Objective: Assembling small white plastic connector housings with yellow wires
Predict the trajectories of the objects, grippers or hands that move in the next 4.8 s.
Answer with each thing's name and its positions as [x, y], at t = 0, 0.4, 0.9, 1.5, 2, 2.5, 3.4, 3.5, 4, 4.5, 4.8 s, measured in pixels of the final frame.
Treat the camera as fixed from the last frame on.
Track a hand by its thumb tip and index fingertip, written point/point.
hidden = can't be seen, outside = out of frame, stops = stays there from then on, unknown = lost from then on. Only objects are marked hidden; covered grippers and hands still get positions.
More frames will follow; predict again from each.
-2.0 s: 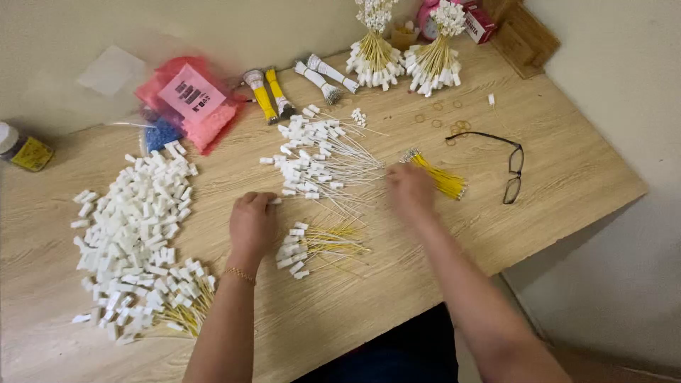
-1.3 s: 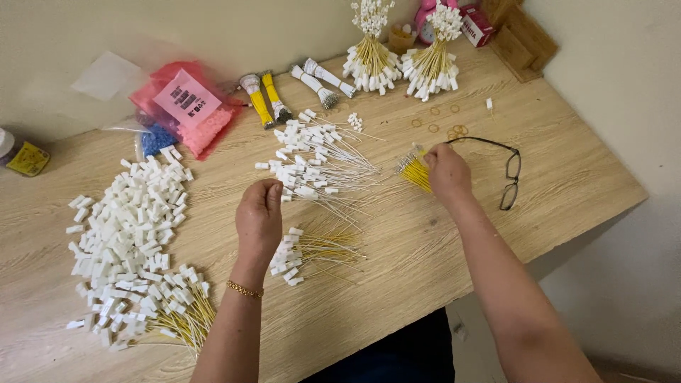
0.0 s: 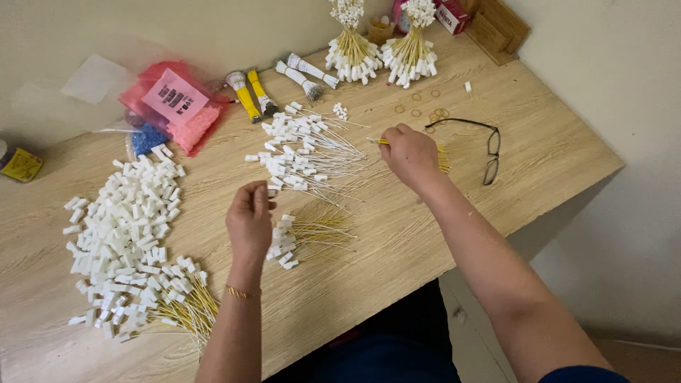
small bunch of yellow wires: [382, 141] [382, 145] [383, 149] [384, 155] [421, 113] [406, 141] [345, 192] [351, 187] [319, 225] [314, 219] [319, 206]
white connector housing with wire: [271, 193] [258, 207] stops
left hand: [260, 188]/[264, 184] [359, 197]/[360, 191] [456, 227]/[458, 219] [442, 300]/[469, 292] [399, 231]/[403, 224] [400, 211]/[410, 219] [346, 222]/[357, 226] [339, 222]/[349, 224] [308, 230]/[310, 223] [295, 226]/[299, 212] [258, 206]/[256, 200]
right hand: [382, 147]/[385, 142] [370, 155]/[372, 157] [374, 163]/[374, 164] [382, 157]/[386, 160] [409, 114]/[412, 119] [397, 110]/[403, 119] [322, 184]/[332, 190] [328, 175]/[339, 185] [326, 224]/[309, 221] [315, 223]/[309, 217] [318, 213]/[315, 205]

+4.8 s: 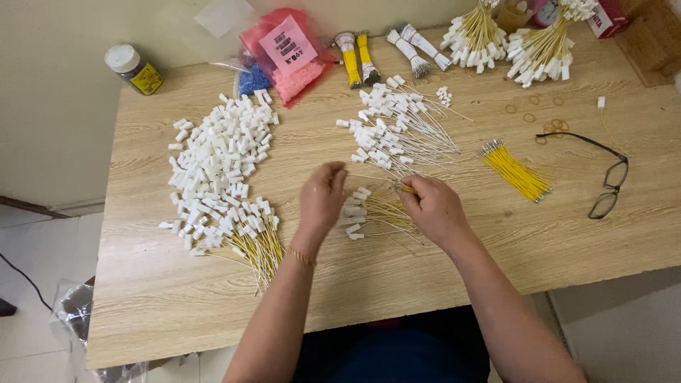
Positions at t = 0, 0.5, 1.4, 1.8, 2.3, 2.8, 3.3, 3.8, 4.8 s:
small bunch of yellow wires: [406, 188] [401, 186] [402, 187] [405, 186] [399, 190] [395, 189] [395, 187] [433, 164] [416, 181]
small bunch of connectors with yellow and white wires: [373, 213] [373, 213] [373, 213] [373, 213] [373, 213] [373, 213] [373, 213] [373, 213] [309, 226]
white connector housing with wire: [339, 173] [341, 172] [363, 189] [364, 190] [363, 188] [368, 190] [371, 189] [363, 193] hidden
left hand: [345, 172]/[343, 165] [342, 179]/[340, 171] [363, 193]/[363, 179] [364, 194]/[365, 180] [362, 192]/[363, 179] [367, 193]/[368, 181] [370, 192]/[371, 181] [365, 197]/[369, 187] [313, 238]/[321, 236]
right hand: [403, 195]/[402, 186] [393, 194]/[398, 199] [389, 193]/[395, 189] [388, 195]/[395, 193] [389, 196]/[393, 196] [387, 195]/[392, 193] [385, 194]/[389, 192] [424, 169]/[426, 181] [414, 184]/[415, 186]

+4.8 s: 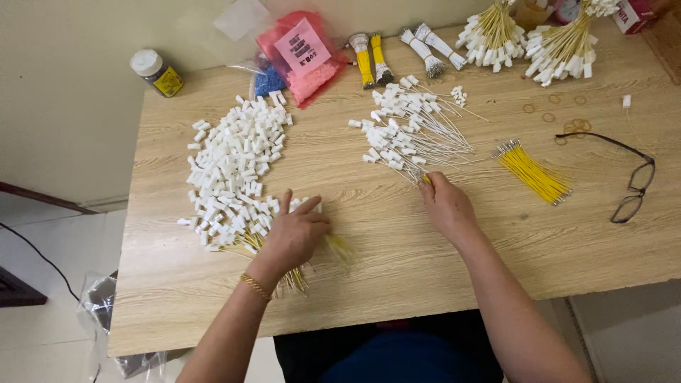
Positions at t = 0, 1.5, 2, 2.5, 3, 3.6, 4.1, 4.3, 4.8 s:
small bunch of yellow wires: [427, 180] [431, 183] [424, 188] [426, 190] [421, 192] [419, 193] [417, 193] [415, 195] [421, 197]
small bunch of connectors with yellow and white wires: [318, 223] [304, 220] stops
white connector housing with wire: hidden [401, 185] [398, 192] [384, 189] [389, 191] [393, 194] stops
left hand: [322, 235]/[330, 233] [402, 191]/[404, 181] [397, 192]/[397, 190] [392, 193]/[387, 176] [387, 191]/[385, 175] [387, 193]/[386, 179] stops
right hand: [424, 182]/[426, 185] [420, 190]/[421, 193] [408, 193]/[411, 195] [412, 196]/[415, 193] [410, 196]/[414, 192] [409, 199]/[411, 195] [408, 198]/[411, 193] [406, 202]/[409, 198] [411, 201]/[416, 197]

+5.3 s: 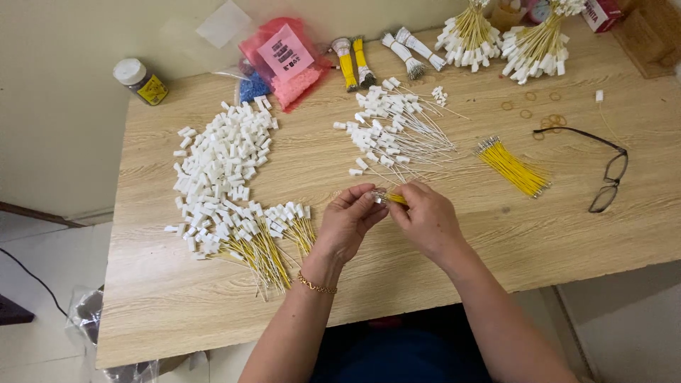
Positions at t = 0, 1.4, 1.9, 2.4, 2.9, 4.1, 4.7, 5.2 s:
small bunch of yellow wires: [395, 198] [440, 168] [435, 180] [427, 172] [422, 177] [412, 189] [406, 191] [395, 199]
white connector housing with wire: [378, 199] [362, 207] hidden hidden hidden hidden hidden hidden
white connector housing with wire: hidden hidden [391, 159] [397, 172] [392, 186] [388, 191] [389, 195] [383, 202]
left hand: [370, 197]/[371, 188] [364, 202]/[362, 198] [386, 166]/[393, 157] [401, 182]/[402, 163] [390, 181]/[393, 181] [383, 183]/[389, 183] [385, 186]/[389, 189] [383, 196]/[385, 201]
right hand: [390, 207]/[394, 200] [433, 173]/[430, 181] [427, 184]/[427, 190] [417, 176]/[417, 180] [411, 179]/[410, 187] [397, 196]/[405, 194] [400, 198]/[402, 192] [391, 204]/[394, 202]

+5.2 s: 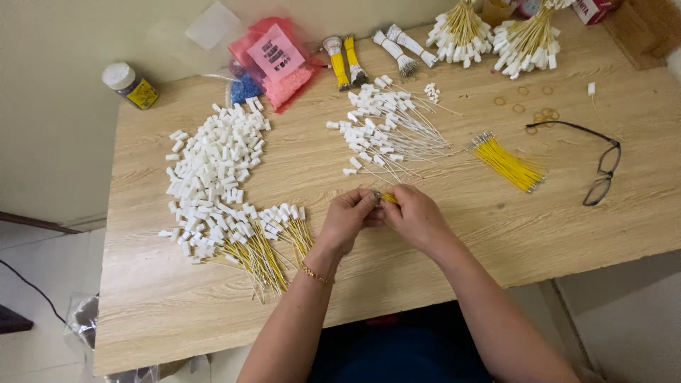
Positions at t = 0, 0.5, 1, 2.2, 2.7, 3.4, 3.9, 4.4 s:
small bunch of yellow wires: [388, 198] [426, 167] [409, 179] [403, 185] [403, 188] [400, 187] [393, 190] [396, 183]
white connector housing with wire: [377, 201] [356, 204] stops
white connector housing with wire: [355, 163] [355, 163] [358, 163] [373, 183] [378, 190] [376, 186] [374, 190] [367, 196]
left hand: [377, 195]/[379, 200] [354, 178]/[350, 167] [358, 169]/[361, 163] [364, 174]/[375, 175] [369, 175]/[380, 184] [368, 173]/[375, 180] [370, 178]/[370, 187] [369, 187]/[368, 192]
right hand: [384, 203]/[388, 201] [419, 169]/[416, 172] [399, 182]/[404, 191] [396, 190]/[398, 185] [395, 191]/[397, 188] [394, 193]/[394, 188] [390, 196]/[390, 190] [393, 188]/[399, 195]

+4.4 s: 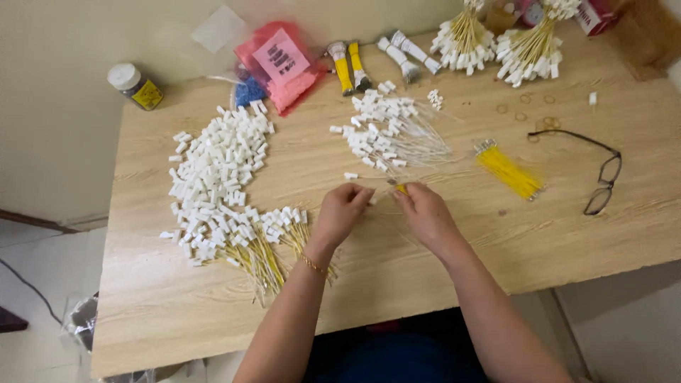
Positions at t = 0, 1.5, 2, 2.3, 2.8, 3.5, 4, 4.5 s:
small bunch of yellow wires: [400, 188] [407, 183] [404, 186] [406, 189] [399, 192] [412, 176] [401, 176] [401, 180]
white connector housing with wire: [351, 176] [371, 178] [377, 189] [380, 190] [382, 194] hidden hidden hidden
white connector housing with wire: hidden hidden hidden hidden hidden [371, 164] [378, 173] [384, 182]
left hand: [373, 192]/[371, 197] [369, 183]/[367, 174] [369, 186]/[374, 178] [370, 184]/[376, 179] [376, 188]/[379, 184] [367, 168]/[370, 164] [375, 177]/[376, 170] [381, 182]/[382, 183]
right hand: [397, 193]/[403, 200] [394, 186]/[399, 185] [395, 193]/[398, 190] [395, 195]/[398, 192] [392, 200]/[395, 200] [409, 180]/[404, 191] [398, 186]/[396, 185] [395, 185]/[393, 189]

